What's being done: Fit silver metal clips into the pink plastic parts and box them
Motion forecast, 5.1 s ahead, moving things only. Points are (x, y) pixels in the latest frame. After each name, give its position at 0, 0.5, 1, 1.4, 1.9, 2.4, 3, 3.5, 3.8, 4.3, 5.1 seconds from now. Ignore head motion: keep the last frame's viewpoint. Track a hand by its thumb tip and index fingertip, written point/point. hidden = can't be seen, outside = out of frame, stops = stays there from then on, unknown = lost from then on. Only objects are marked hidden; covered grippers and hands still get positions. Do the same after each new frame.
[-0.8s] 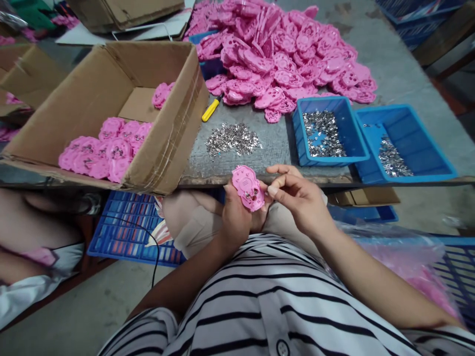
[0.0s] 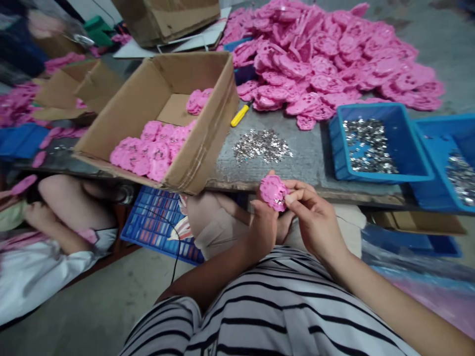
pink plastic part: (273, 192) (255, 187) (266, 192) (299, 192) (291, 198) (291, 190) (272, 195) (269, 193) (267, 184) (389, 138) (378, 167)
blue tray of metal clips: (454, 163) (454, 163) (454, 163) (470, 166) (444, 167) (454, 167) stops
left hand: (256, 195)/(281, 172) (237, 195)/(262, 171) (280, 195)/(284, 185) (314, 206)/(306, 188) (304, 211)/(297, 193) (305, 200)/(296, 186) (294, 205)/(278, 192) (286, 204)/(274, 187) (277, 192)/(269, 176) (407, 153)/(401, 130) (404, 184)/(382, 162)
right hand: (284, 196)/(286, 205) (272, 186)/(276, 189) (388, 139)/(379, 138) (423, 172)/(413, 176) (440, 160)/(432, 156) (447, 49)/(438, 77) (290, 206)/(287, 211) (290, 180)/(293, 187) (306, 171)/(311, 177) (465, 221)/(465, 237) (426, 193)/(417, 204)

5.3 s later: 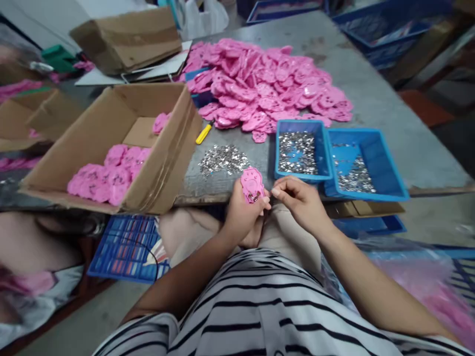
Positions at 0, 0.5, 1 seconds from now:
pink plastic part: (252, 185) (223, 190) (215, 192)
left hand: (271, 198)/(256, 184) (237, 200)/(224, 190) (230, 200)/(218, 191)
right hand: (274, 190)/(277, 199) (233, 196)/(237, 203) (225, 196)/(232, 203)

